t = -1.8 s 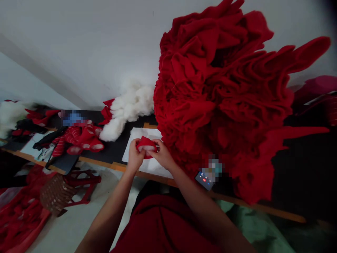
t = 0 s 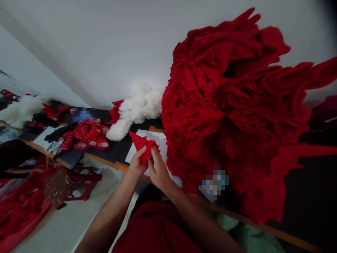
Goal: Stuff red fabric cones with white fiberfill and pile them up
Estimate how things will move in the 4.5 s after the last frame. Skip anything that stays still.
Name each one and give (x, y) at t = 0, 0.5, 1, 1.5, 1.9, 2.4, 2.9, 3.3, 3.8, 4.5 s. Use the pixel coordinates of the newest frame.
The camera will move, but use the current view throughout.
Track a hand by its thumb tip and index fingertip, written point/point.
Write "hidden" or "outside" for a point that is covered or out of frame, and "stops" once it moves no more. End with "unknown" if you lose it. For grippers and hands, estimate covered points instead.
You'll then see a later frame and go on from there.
red fabric cone: (143, 146) (146, 146) (148, 148) (148, 146) (151, 150) (157, 148) (158, 148) (158, 149) (157, 147) (154, 150)
left hand: (146, 146)/(146, 137) (148, 146)/(148, 135) (145, 142)/(152, 140) (145, 141)/(152, 141) (144, 141)/(154, 141) (155, 153)/(153, 147) (154, 153)/(153, 146) (153, 153)/(151, 145) (143, 150)/(152, 149) (158, 149)/(152, 141)
right hand: (151, 160)/(150, 144) (149, 160)/(142, 148) (153, 161)/(147, 148) (155, 160)/(148, 149) (158, 154)/(162, 140) (161, 152)/(161, 142) (165, 152)/(162, 142) (166, 152)/(162, 146) (163, 148)/(164, 147) (160, 158)/(159, 150)

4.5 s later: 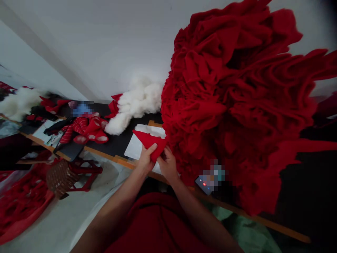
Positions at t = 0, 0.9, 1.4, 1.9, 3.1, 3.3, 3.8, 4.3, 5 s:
red fabric cone: (152, 144) (110, 143) (89, 123) hidden hidden hidden hidden hidden hidden
red fabric cone: hidden hidden hidden (113, 107) (144, 140) (148, 149) (150, 149) (148, 145) (150, 145)
wad of white fiberfill: hidden (154, 146) (154, 146) (154, 146) (155, 139) (151, 140) (152, 142) (157, 144) (161, 152)
left hand: (156, 143)/(150, 135) (112, 140)/(109, 140) unknown
right hand: (157, 152)/(157, 144) (155, 170)/(155, 171) (148, 161)/(147, 162) (151, 161)/(150, 164) (156, 138)/(158, 137) (153, 140)/(152, 140) (156, 141)/(153, 140) (159, 146)/(160, 149) (162, 156)/(164, 154)

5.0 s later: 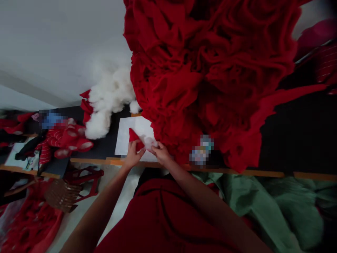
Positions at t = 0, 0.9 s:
left hand: (144, 150)/(141, 142) (129, 118)/(128, 120)
right hand: (151, 147)/(153, 145) (152, 154)/(154, 151)

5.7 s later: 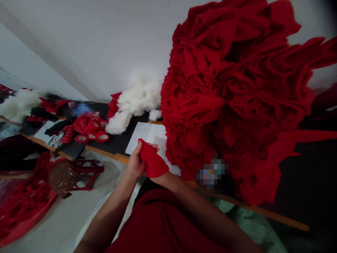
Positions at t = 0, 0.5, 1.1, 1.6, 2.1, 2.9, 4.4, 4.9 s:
red fabric cone: (152, 160) (132, 155) (130, 159) (141, 139) (144, 138) (148, 135) (149, 141) (149, 141)
wad of white fiberfill: hidden hidden hidden hidden (159, 136) (159, 135) (161, 153) (157, 155)
small white fiberfill tuft: (155, 115) (155, 115) (153, 109) (147, 125) hidden hidden hidden hidden
left hand: (142, 142)/(149, 145) (120, 146)/(125, 143) (127, 150)/(128, 146) (137, 130)/(139, 128) unknown

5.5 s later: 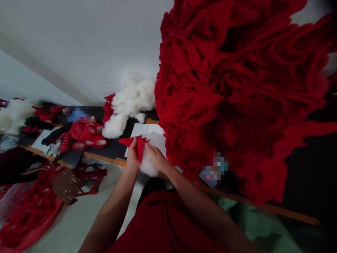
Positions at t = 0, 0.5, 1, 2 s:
red fabric cone: (136, 145) (145, 144) (148, 147) (152, 151)
left hand: (137, 136)/(142, 136) (142, 137)/(147, 138) (139, 138)/(148, 138) (148, 145)/(153, 143)
right hand: (145, 146)/(139, 144) (147, 152)/(147, 142) (152, 150)/(150, 144) (154, 158)/(148, 148)

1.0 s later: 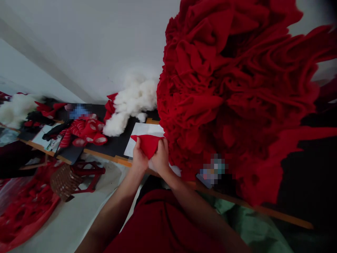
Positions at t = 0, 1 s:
left hand: (140, 136)/(148, 137) (148, 143)/(153, 141)
right hand: (152, 148)/(150, 142) (153, 156)/(148, 146)

